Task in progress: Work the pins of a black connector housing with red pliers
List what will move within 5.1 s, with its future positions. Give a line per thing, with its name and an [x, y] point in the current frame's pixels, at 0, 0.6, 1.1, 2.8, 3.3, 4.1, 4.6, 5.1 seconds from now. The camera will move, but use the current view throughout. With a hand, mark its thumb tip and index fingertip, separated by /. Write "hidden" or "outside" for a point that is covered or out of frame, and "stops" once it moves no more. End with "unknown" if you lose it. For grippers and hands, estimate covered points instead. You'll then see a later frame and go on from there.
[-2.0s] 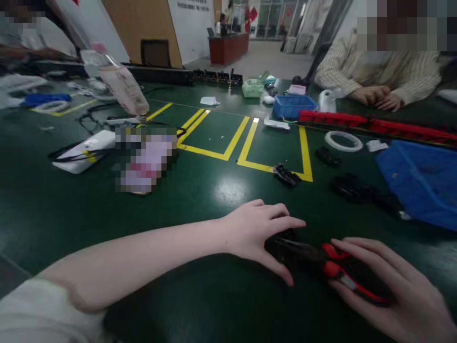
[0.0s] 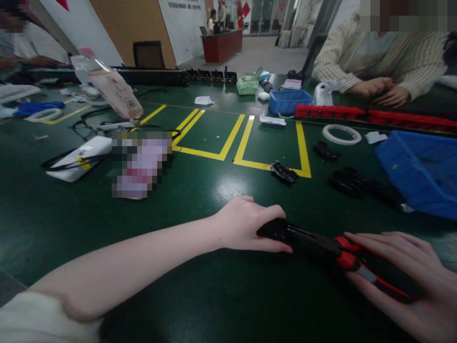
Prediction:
red-handled long-nose pliers: [346, 254] [341, 263] [344, 267] hidden hidden [342, 263] [344, 266] [349, 264]
black connector housing: [277, 232] [277, 240] [279, 243] [280, 242] [278, 242] [279, 238] [278, 241] [285, 237]
left hand: [291, 256]/[281, 224] [287, 265]/[280, 232] [294, 273]/[274, 236] [290, 267]/[276, 233] [289, 270]/[272, 235] [293, 266]/[276, 233] [292, 272]/[276, 239] [304, 267]/[290, 235]
right hand: [351, 272]/[349, 242] [347, 277]/[338, 244] [348, 282]/[340, 252] unknown

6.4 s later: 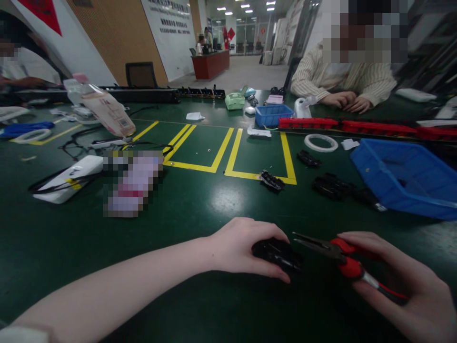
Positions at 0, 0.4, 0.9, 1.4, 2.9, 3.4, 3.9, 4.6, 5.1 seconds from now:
red-handled long-nose pliers: [347, 258] [353, 234] [328, 238] [330, 238] hidden hidden [314, 221] [331, 229] [336, 233]
black connector housing: [276, 254] [276, 247] [271, 242] [272, 239] hidden hidden [279, 237] [279, 244] [280, 247]
left hand: [289, 285]/[290, 250] [286, 268]/[293, 234] [279, 259]/[278, 228] [276, 252]/[282, 224] unknown
right hand: [350, 271]/[341, 241] [355, 252]/[349, 223] [337, 255]/[332, 224] [343, 261]/[335, 217] unknown

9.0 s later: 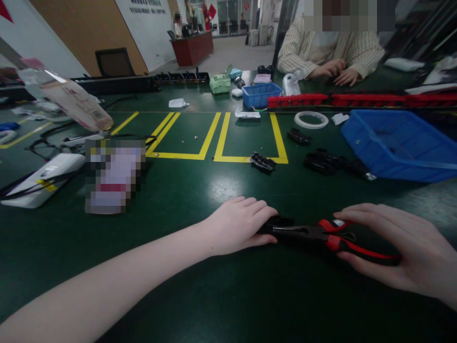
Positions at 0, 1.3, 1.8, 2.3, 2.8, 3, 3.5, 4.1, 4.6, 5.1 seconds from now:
red-handled long-nose pliers: [331, 236] [326, 245] [329, 237] [326, 238] [327, 238] [329, 236] [324, 241] stops
black connector housing: [274, 227] [271, 234] stops
left hand: [275, 242]/[275, 217] [271, 254]/[262, 230] [275, 256]/[261, 231] [276, 256]/[261, 230] [277, 255]/[261, 229] [278, 252]/[263, 229] [280, 261]/[263, 228] [280, 258]/[262, 227] stops
right hand: [346, 251]/[340, 220] [336, 251]/[328, 223] [340, 244]/[333, 215] [339, 246]/[330, 217] [337, 249]/[331, 219] [337, 246]/[331, 220] [335, 247]/[331, 222] [337, 246]/[331, 221] [339, 244]/[334, 220] [335, 246]/[332, 219]

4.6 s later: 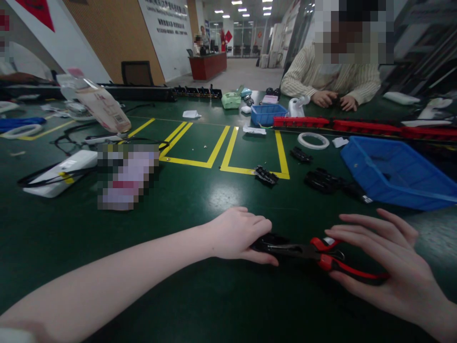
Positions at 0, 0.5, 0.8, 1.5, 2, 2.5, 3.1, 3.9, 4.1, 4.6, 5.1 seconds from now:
red-handled long-nose pliers: [323, 254] [320, 254] [323, 253] [323, 254] [318, 247] [320, 230] [319, 219] [310, 222] stops
black connector housing: [271, 245] [271, 244] [271, 243] [270, 245] [268, 245] [270, 240] [279, 228] [277, 228] [277, 227] [277, 225] [278, 224]
left hand: [277, 269]/[261, 239] [277, 268]/[260, 237] [278, 268]/[261, 238] [277, 269]/[261, 240] [274, 268]/[262, 240] [280, 259]/[265, 235] [288, 244]/[273, 223] [288, 246]/[275, 224] [290, 250]/[272, 221] [291, 245]/[269, 220] [287, 245]/[272, 219]
right hand: [334, 261]/[330, 236] [330, 262]/[328, 236] [332, 259]/[328, 234] [332, 265]/[326, 231] [325, 251]/[315, 226] [322, 227]/[312, 217] [309, 210]/[307, 207] [303, 212]/[306, 217] [304, 213]/[306, 217] [306, 212]/[306, 215] [310, 218]/[309, 220]

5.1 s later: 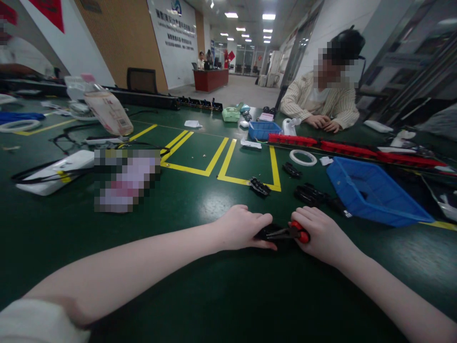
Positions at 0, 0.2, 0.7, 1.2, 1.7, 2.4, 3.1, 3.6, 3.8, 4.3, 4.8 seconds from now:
black connector housing: [268, 232] [268, 235] [268, 239] [269, 242] [269, 242] [267, 241] [265, 227] [263, 222] [263, 221] stops
left hand: [277, 253]/[263, 228] [278, 258]/[263, 232] [277, 264]/[263, 237] [274, 265]/[264, 238] [276, 266]/[263, 238] [275, 265]/[261, 237] [272, 240]/[256, 225] [270, 236]/[258, 221] [268, 232]/[263, 217] [271, 240]/[251, 223] [266, 242]/[250, 224]
right hand: [297, 229]/[297, 231] [298, 230]/[296, 232] [296, 230]/[294, 231] [301, 238]/[297, 237] [302, 238]/[300, 238] [296, 241]/[293, 238] [293, 231]/[291, 229] [297, 228]/[294, 226] stops

